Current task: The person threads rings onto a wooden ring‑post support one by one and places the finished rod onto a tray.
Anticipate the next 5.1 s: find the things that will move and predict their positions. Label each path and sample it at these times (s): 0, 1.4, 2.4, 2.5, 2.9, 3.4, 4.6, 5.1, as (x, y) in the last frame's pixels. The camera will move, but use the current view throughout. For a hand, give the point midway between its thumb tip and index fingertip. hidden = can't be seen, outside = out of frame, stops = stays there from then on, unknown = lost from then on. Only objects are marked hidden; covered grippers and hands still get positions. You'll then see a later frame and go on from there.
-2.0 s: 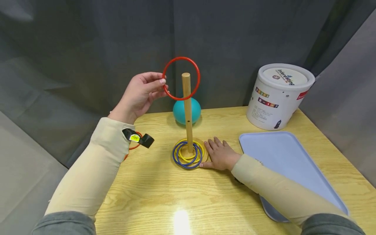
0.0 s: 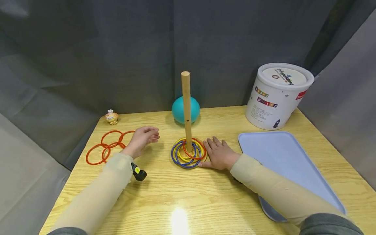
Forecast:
red plastic ring: (114, 153) (114, 153) (114, 149) (114, 147) (118, 125) (147, 88) (185, 132) (187, 146)
left hand: (164, 129) (112, 144) (112, 144) (111, 142) (118, 123) (141, 87) (180, 127) (184, 140)

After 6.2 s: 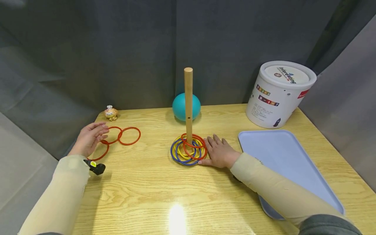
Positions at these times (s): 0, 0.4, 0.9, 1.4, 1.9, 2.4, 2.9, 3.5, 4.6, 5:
red plastic ring: (97, 150) (97, 150) (97, 150) (98, 150) (92, 149) (98, 123) (131, 83) (178, 73) (186, 135) (188, 144)
left hand: (114, 124) (96, 135) (96, 144) (97, 147) (95, 148) (99, 125) (126, 87) (168, 73) (183, 130) (183, 137)

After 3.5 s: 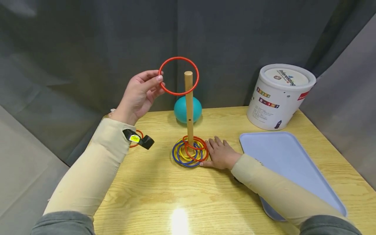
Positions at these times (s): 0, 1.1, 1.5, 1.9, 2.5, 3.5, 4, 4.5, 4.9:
red plastic ring: (179, 76) (188, 137) (189, 145) stops
red plastic ring: (132, 138) (132, 138) (132, 138) (132, 138) (132, 138) (131, 139) (129, 124) (143, 91) (160, 76)
left hand: (169, 77) (184, 132) (185, 139) (167, 130) (129, 122) (131, 135) (127, 121) (139, 91) (156, 75)

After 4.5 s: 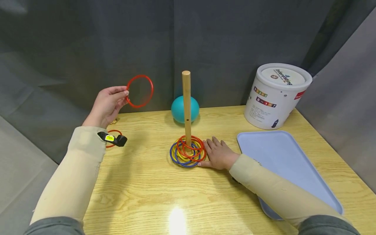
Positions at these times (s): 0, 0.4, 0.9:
red plastic ring: (140, 91) (157, 77) (182, 88)
left hand: (136, 92) (153, 75) (176, 83)

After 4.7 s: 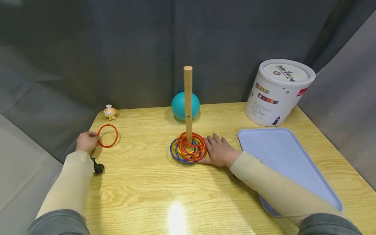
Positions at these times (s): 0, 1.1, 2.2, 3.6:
red plastic ring: (107, 136) (145, 80) (189, 114) (191, 147)
left hand: (107, 136) (137, 83) (182, 109) (194, 117)

